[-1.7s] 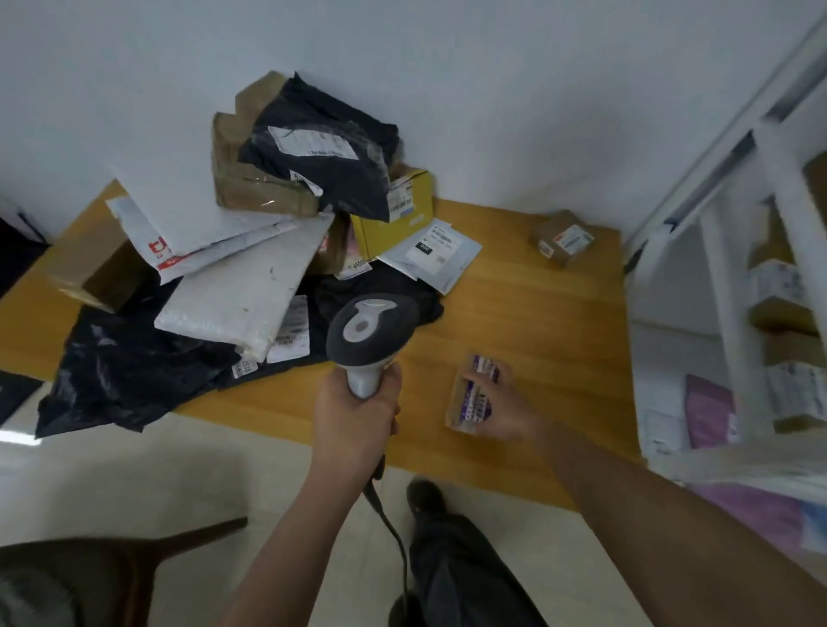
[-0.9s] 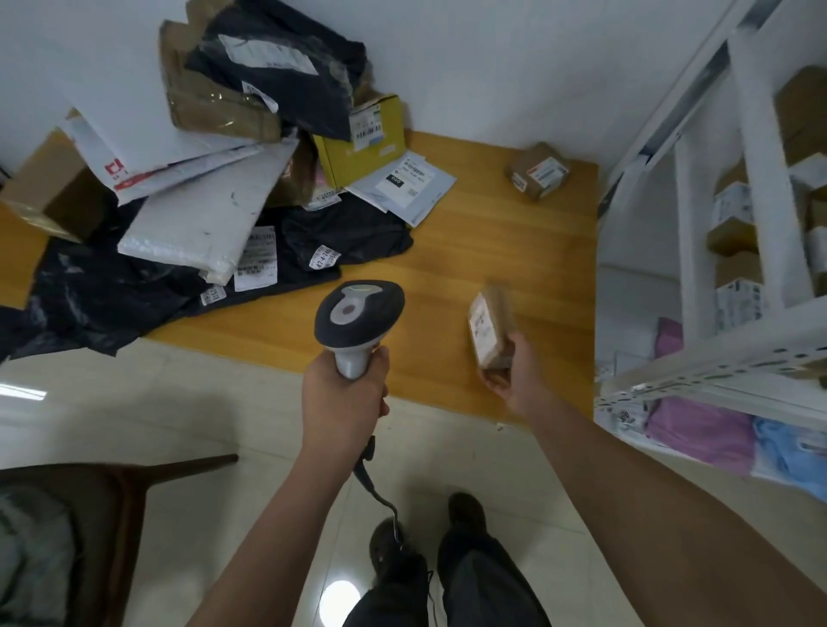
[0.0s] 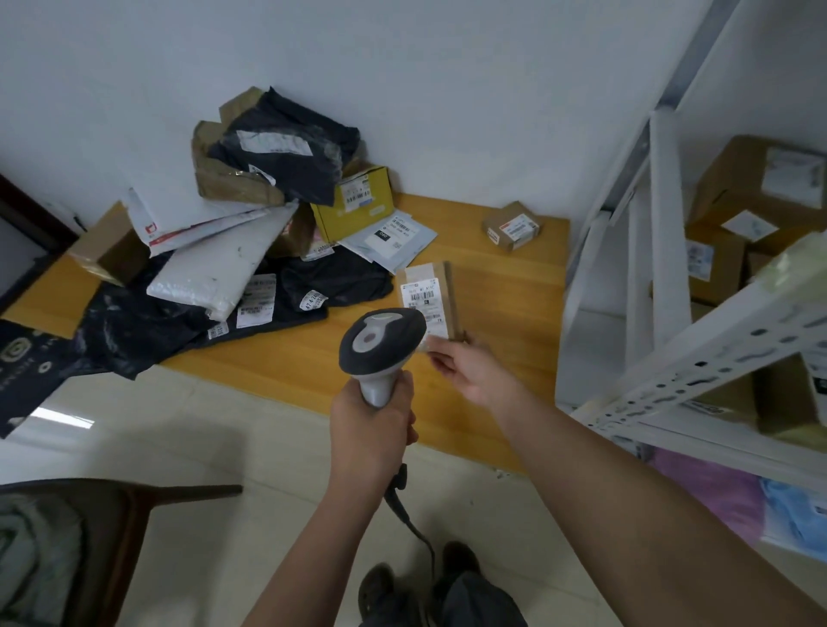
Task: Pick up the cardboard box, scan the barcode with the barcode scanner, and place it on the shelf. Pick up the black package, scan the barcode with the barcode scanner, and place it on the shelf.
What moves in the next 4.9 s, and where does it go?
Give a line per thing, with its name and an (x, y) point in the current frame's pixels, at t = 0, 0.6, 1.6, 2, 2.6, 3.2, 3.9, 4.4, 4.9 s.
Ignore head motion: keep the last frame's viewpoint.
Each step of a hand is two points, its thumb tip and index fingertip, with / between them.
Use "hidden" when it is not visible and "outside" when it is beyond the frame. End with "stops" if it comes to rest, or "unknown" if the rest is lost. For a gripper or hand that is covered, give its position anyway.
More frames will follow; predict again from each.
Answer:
gray and black barcode scanner: (381, 349) (377, 344) (383, 427) (478, 624) outside outside outside outside (689, 582)
small cardboard box with white label: (428, 303) (404, 293) (410, 325) (487, 393) outside outside outside outside outside
left hand: (404, 372)/(404, 400) (400, 368)/(397, 403) (408, 462)/(400, 502) outside outside outside outside outside (730, 623)/outside
right hand: (423, 342)/(433, 331) (403, 341)/(411, 324) (406, 379)/(417, 362) (473, 480)/(487, 456) outside outside outside outside (683, 483)/(689, 426)

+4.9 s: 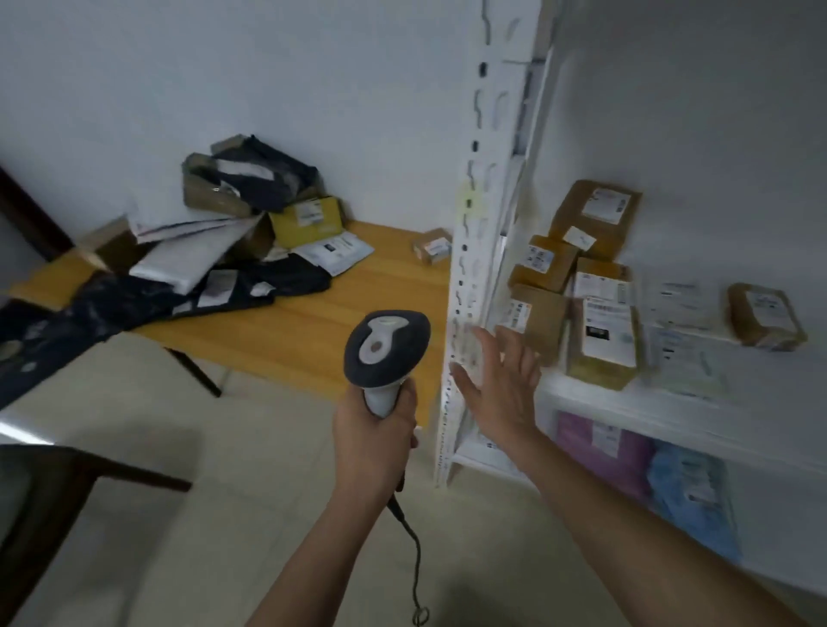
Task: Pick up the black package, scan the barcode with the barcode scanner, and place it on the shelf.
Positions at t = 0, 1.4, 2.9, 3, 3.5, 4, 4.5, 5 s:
gray and black barcode scanner: (385, 357) (185, 206) (261, 309) (265, 311) (302, 325) (311, 333) (313, 332) (307, 327)
black plastic package: (258, 173) (284, 194) (352, 362) (346, 359) (354, 352) (350, 356) stops
left hand: (406, 380)/(404, 412) (199, 215)/(196, 224) (272, 321)/(269, 335) (276, 322)/(273, 336) (308, 337)/(304, 349) (318, 350)/(309, 359) (321, 348)/(314, 360) (318, 341)/(316, 355)
right hand: (454, 363)/(473, 335) (279, 211)/(277, 210) (350, 368)/(366, 334) (369, 348)/(371, 315) (353, 367)/(367, 334) (354, 372)/(377, 335) stops

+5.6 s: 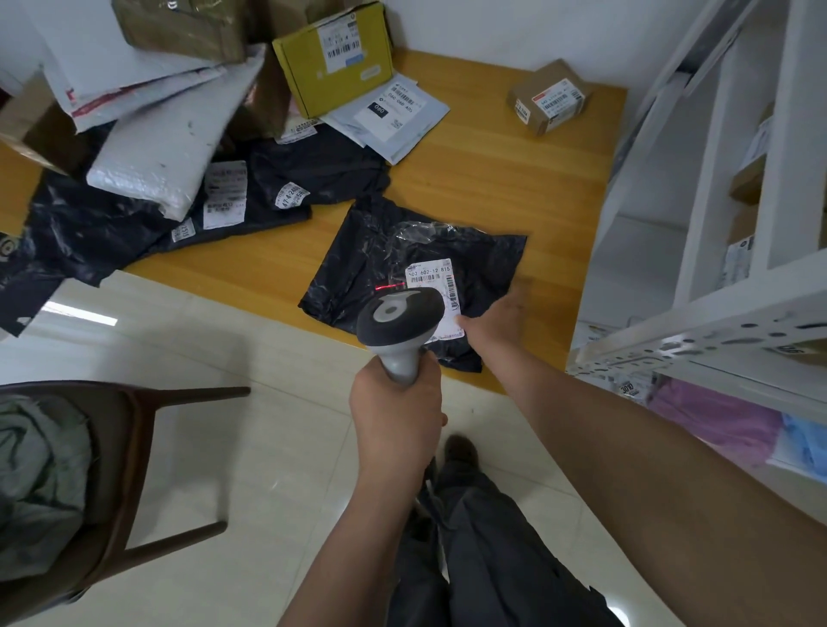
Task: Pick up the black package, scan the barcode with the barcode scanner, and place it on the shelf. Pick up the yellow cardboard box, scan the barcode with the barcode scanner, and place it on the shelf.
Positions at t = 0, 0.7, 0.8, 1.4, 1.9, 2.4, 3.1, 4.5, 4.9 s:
gray and black barcode scanner: (401, 326) (398, 380) (400, 395) (526, 583) outside outside outside outside outside
black plastic package: (413, 275) (422, 295) (426, 298) (480, 430) outside outside outside outside outside
left hand: (425, 357)/(425, 391) (423, 412)/(421, 449) (424, 428)/(423, 463) outside outside outside outside outside outside
right hand: (455, 316)/(512, 287) (465, 332)/(479, 321) (465, 336)/(478, 324) (546, 454)/(540, 437) outside outside outside (825, 545)/outside (465, 498)/(470, 436)

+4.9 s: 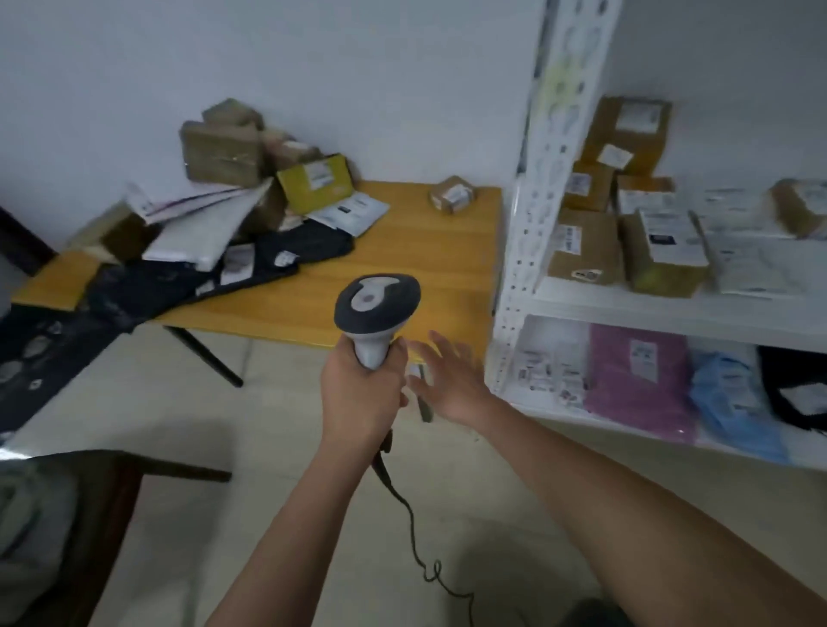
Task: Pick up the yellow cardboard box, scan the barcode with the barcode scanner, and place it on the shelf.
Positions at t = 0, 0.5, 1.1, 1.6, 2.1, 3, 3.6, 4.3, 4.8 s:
gray and black barcode scanner: (376, 313) (207, 212) (236, 161) (246, 181) (262, 195) (298, 218) (300, 216) (290, 209) (281, 187)
yellow cardboard box: (315, 184) (315, 184) (333, 200) (345, 207) (375, 286) (379, 297) (376, 308) (381, 334) (351, 240)
left hand: (397, 338)/(395, 358) (230, 228)/(232, 251) (251, 170)/(250, 183) (260, 189)/(259, 199) (273, 205)/(270, 215) (307, 228)/(303, 239) (309, 227)/(306, 237) (302, 220)/(298, 229) (293, 198)/(290, 207)
right hand: (408, 373)/(410, 341) (311, 265)/(315, 246) (307, 192)/(301, 166) (314, 182)/(300, 176) (323, 226)/(324, 223) (368, 278)/(397, 249) (364, 276)/(367, 235) (368, 276)/(397, 278) (358, 207)/(366, 206)

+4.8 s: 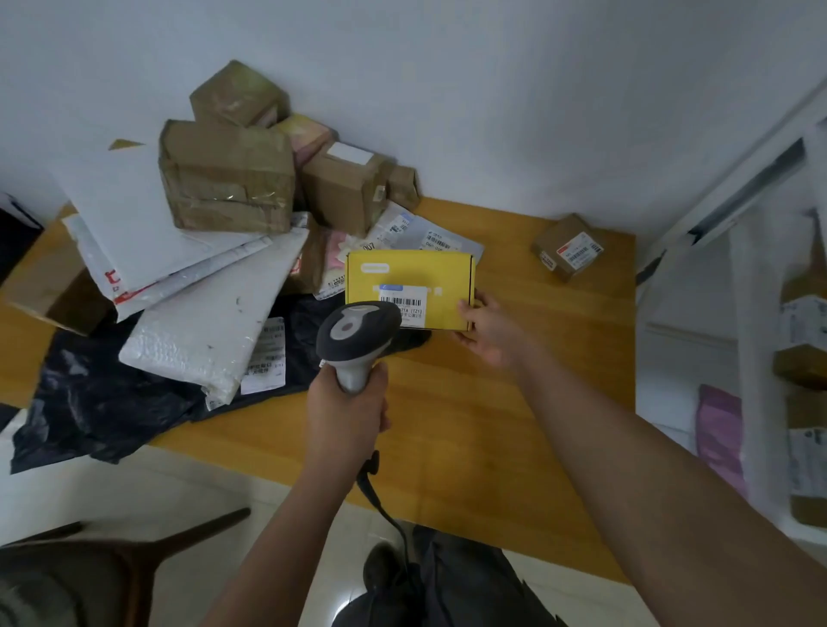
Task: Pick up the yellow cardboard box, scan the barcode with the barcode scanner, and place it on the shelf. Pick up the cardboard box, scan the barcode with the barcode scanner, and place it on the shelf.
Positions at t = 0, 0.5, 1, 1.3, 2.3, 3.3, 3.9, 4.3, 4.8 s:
gray and black barcode scanner: (358, 340) (360, 349) (367, 351) (370, 357) outside outside outside outside outside
yellow cardboard box: (410, 290) (396, 281) (398, 286) (400, 294) outside outside outside outside outside
left hand: (380, 364)/(375, 383) (376, 377)/(372, 408) (383, 384)/(381, 413) (389, 392)/(388, 420) outside outside outside outside outside
right hand: (454, 307)/(460, 292) (443, 300)/(448, 285) (442, 302)/(447, 286) (442, 307)/(447, 291) (658, 625)/(650, 567) outside outside outside outside

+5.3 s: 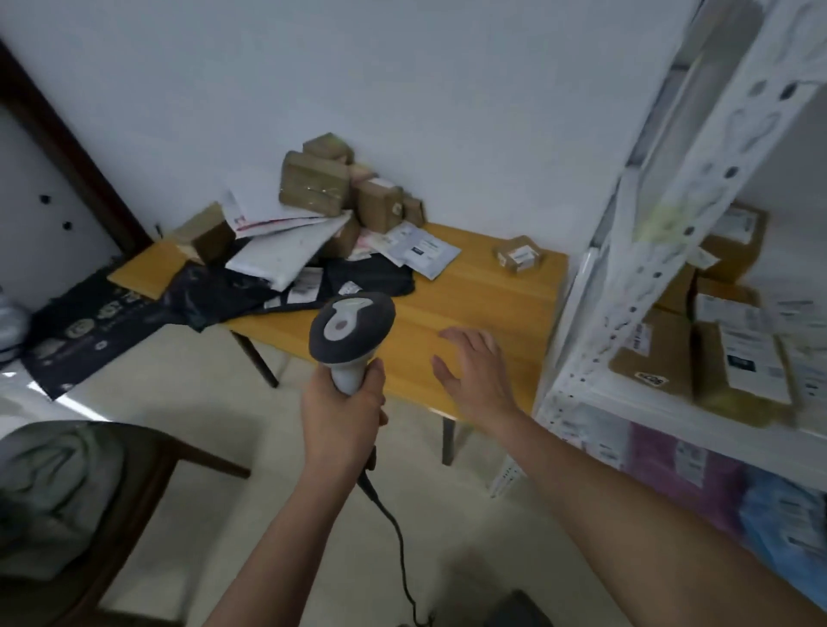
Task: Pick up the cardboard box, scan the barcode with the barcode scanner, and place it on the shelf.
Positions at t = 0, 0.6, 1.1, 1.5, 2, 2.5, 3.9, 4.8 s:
gray and black barcode scanner: (350, 336) (234, 230) (265, 196) (273, 196) (260, 193) (261, 192) (346, 251) (363, 257)
large taped cardboard box: (315, 182) (315, 182) (313, 178) (313, 178) (303, 171) (303, 167) (403, 274) (420, 281)
left hand: (373, 357)/(372, 377) (254, 240)/(257, 257) (279, 203)/(279, 213) (285, 204)/(284, 214) (271, 200)/(272, 211) (272, 199)/(272, 209) (360, 261)/(357, 275) (377, 268)/(374, 282)
right hand: (434, 355)/(439, 338) (338, 245)/(344, 238) (330, 166)/(352, 169) (344, 183)/(343, 186) (312, 186)/(335, 153) (316, 187)/(333, 164) (443, 281)/(465, 279) (436, 314)/(459, 311)

